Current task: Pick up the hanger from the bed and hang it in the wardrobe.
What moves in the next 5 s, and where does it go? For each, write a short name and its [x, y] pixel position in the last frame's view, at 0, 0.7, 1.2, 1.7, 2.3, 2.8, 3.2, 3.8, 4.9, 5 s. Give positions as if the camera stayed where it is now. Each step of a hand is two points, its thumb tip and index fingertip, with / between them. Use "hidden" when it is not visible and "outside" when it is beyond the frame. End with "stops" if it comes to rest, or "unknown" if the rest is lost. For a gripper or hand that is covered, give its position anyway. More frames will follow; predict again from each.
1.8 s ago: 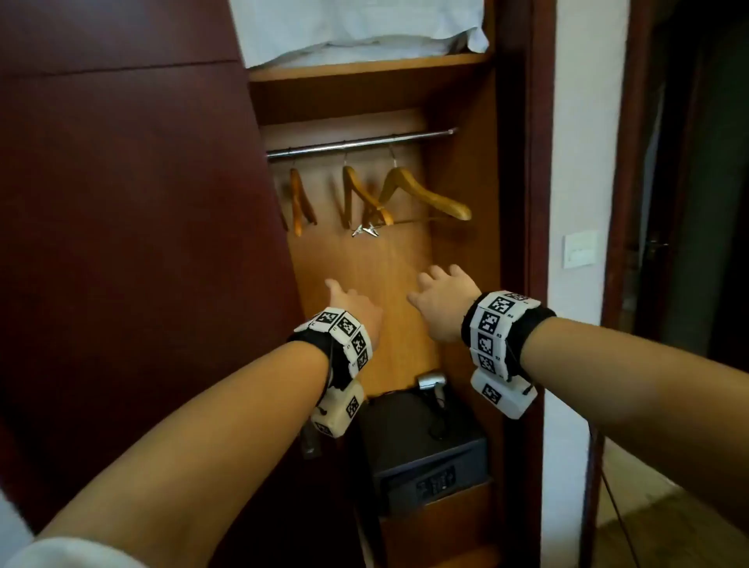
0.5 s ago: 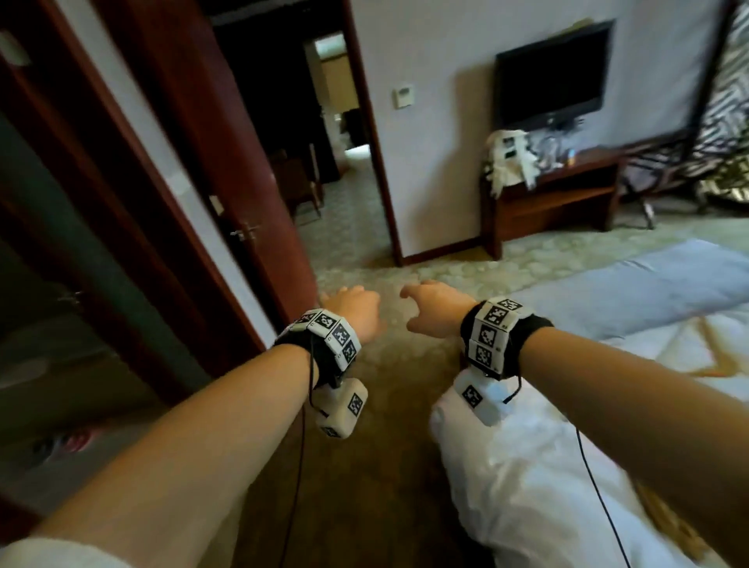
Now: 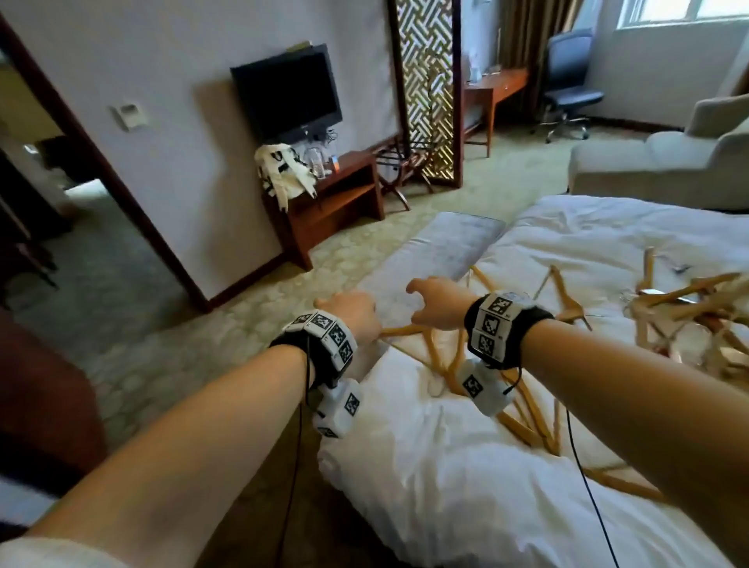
wide-shouldered orange wooden hanger: hidden [459, 387] [459, 387] [459, 387] [454, 385] [452, 359] [465, 338] [514, 247] [396, 260] [372, 277]
left hand: [372, 322]/[369, 325] [481, 329]/[480, 330] [470, 332]/[467, 335] [445, 366]/[442, 371] [439, 381]/[440, 384] [434, 377]/[438, 379] [433, 368]/[438, 369] [525, 264]/[525, 267] [435, 268]/[430, 273] [409, 285]/[405, 289]
right hand: [411, 313]/[408, 287] [529, 340]/[539, 324] [517, 357]/[518, 348] [487, 394]/[487, 388] [476, 399]/[479, 397] [457, 383]/[463, 385] [455, 363]/[462, 366] [508, 282]/[507, 288] [442, 321]/[452, 316] [423, 335]/[434, 328]

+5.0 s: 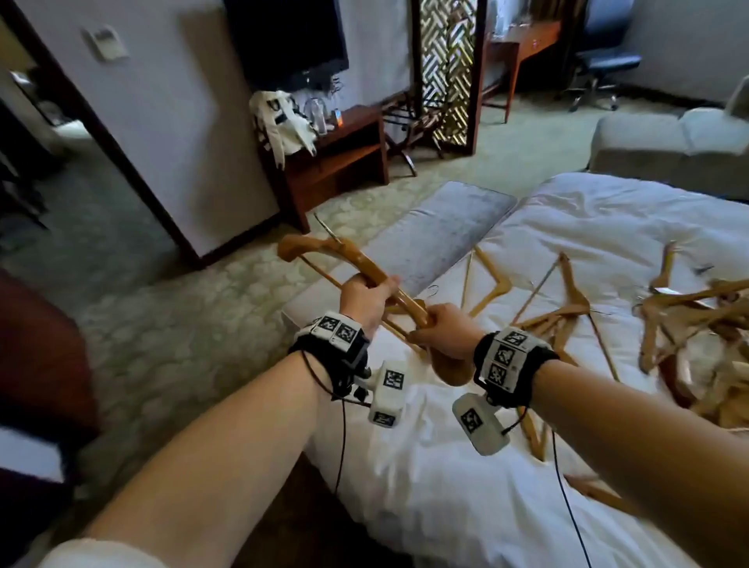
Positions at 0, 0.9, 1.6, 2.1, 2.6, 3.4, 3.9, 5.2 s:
wide-shouldered orange wooden hanger: [357, 260] outside hidden hidden hidden hidden hidden hidden
left hand: [396, 276]/[391, 282] outside unknown
right hand: [407, 336]/[419, 331] outside unknown

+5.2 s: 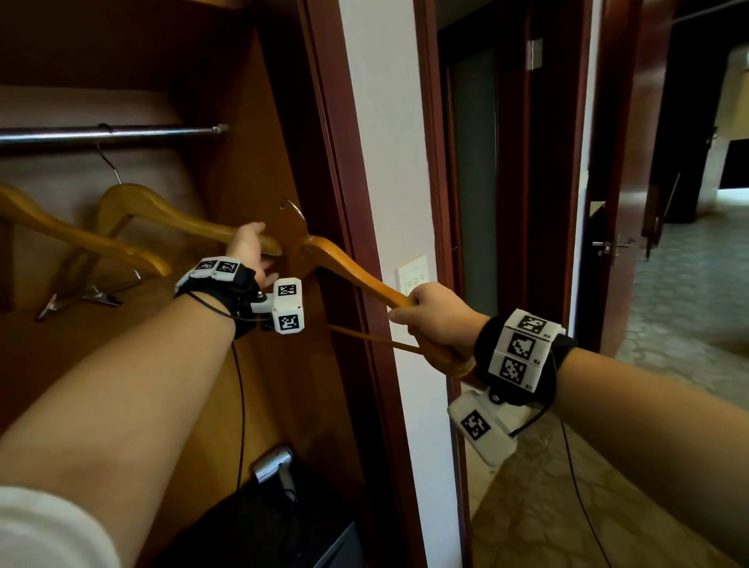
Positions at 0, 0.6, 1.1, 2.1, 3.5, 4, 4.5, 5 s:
wide-shouldered orange wooden hanger: [339, 262] [256, 239] [211, 229] [170, 186] [187, 191] [193, 187] [149, 198] [49, 214]
wide-shouldered pale wooden hanger: [167, 215] [141, 221] [129, 234] [150, 228] [142, 223] [146, 216] [112, 218] outside
wooden hanger with metal clips: [64, 232] [64, 232] [64, 232] [20, 226] [17, 220] [17, 220] [12, 220] outside
left hand: [268, 224]/[266, 237] [212, 264]/[195, 247] [172, 288]/[152, 267] [141, 271]/[130, 251] [165, 257]/[169, 233] [219, 248]/[210, 239] [205, 268]/[179, 247] [127, 288]/[94, 269]
right hand: [388, 309]/[399, 320] [320, 297]/[326, 302] [253, 278]/[267, 280] [195, 220]/[211, 222] [206, 225]/[223, 229] [215, 221]/[230, 230] [176, 236]/[188, 244] [95, 254]/[105, 265]

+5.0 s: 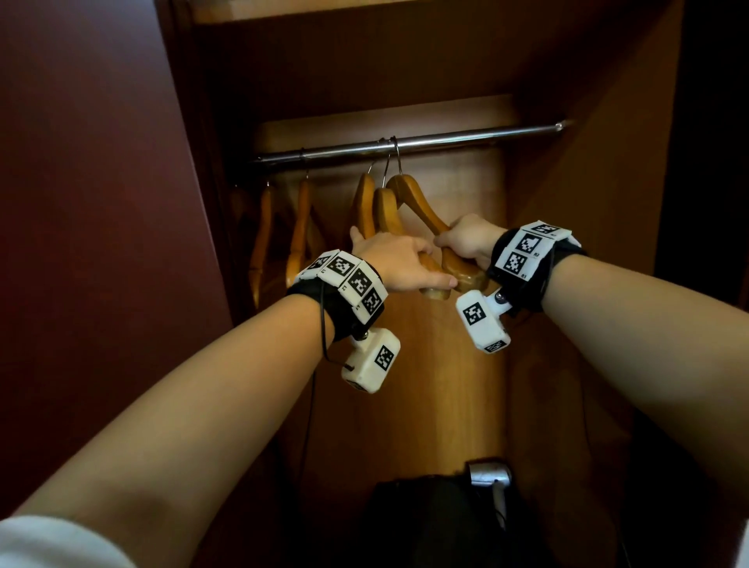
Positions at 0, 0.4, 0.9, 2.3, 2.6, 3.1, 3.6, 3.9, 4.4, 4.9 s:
wide-shouldered orange wooden hanger: [418, 205] [400, 208] [409, 208] hidden hidden hidden hidden hidden hidden hidden
wide-shouldered pale wooden hanger: [389, 217] [369, 210] [374, 222] hidden hidden hidden hidden hidden hidden hidden
left hand: [459, 277]/[433, 254] [435, 286]/[419, 259] [448, 282]/[439, 251] unknown
right hand: [435, 241]/[440, 251] [412, 244]/[420, 255] [442, 239]/[436, 246] unknown

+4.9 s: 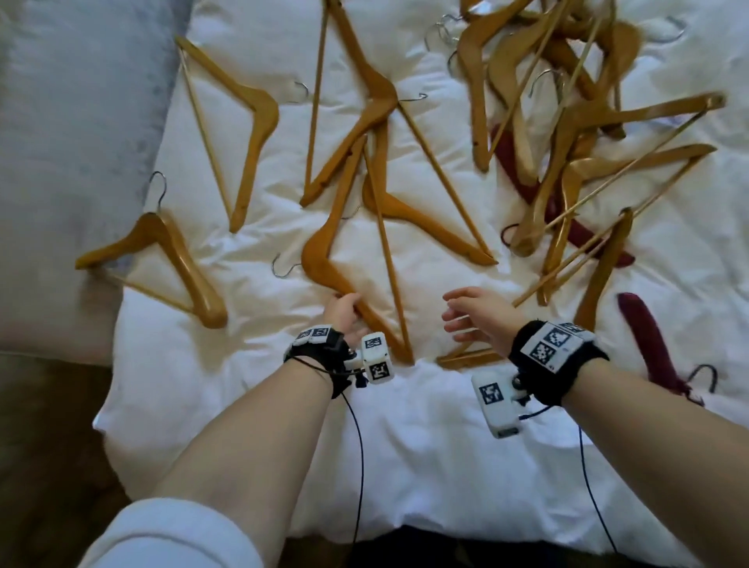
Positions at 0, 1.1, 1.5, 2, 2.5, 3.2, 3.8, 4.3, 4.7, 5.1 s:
slim wooden hanger with crossbar: [328, 258] [388, 252] [358, 318] outside hidden hidden hidden hidden hidden hidden
left hand: [366, 302]/[365, 311] [452, 296]/[437, 288] [487, 404]/[476, 373] outside unknown
right hand: [452, 301]/[443, 300] [462, 353]/[456, 340] [539, 435]/[533, 421] outside unknown

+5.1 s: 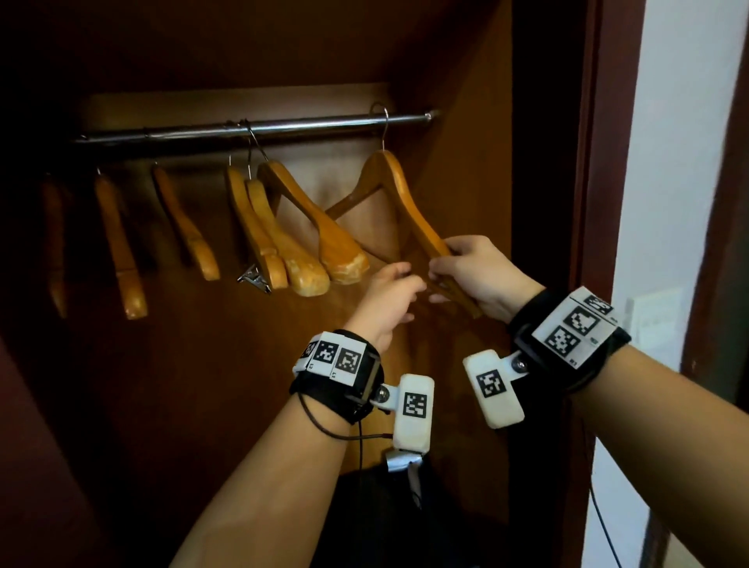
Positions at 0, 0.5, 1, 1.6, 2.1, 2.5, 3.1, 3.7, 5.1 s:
slim wooden hanger with crossbar: [392, 190] [361, 176] [347, 183] [323, 189] [290, 195] [287, 195] [278, 198] [290, 216] hidden
left hand: [421, 282]/[414, 263] [401, 242]/[408, 243] [393, 236]/[409, 247] [367, 249]/[373, 261] [337, 276]/[347, 298] [329, 273]/[338, 281] [319, 278]/[337, 288] [337, 380]/[340, 370] unknown
right hand: [429, 266]/[428, 268] [394, 230]/[390, 232] [380, 228]/[381, 232] [347, 234]/[346, 239] [305, 235]/[302, 243] [309, 241]/[301, 235] [299, 244]/[290, 247] [345, 328]/[357, 308] unknown

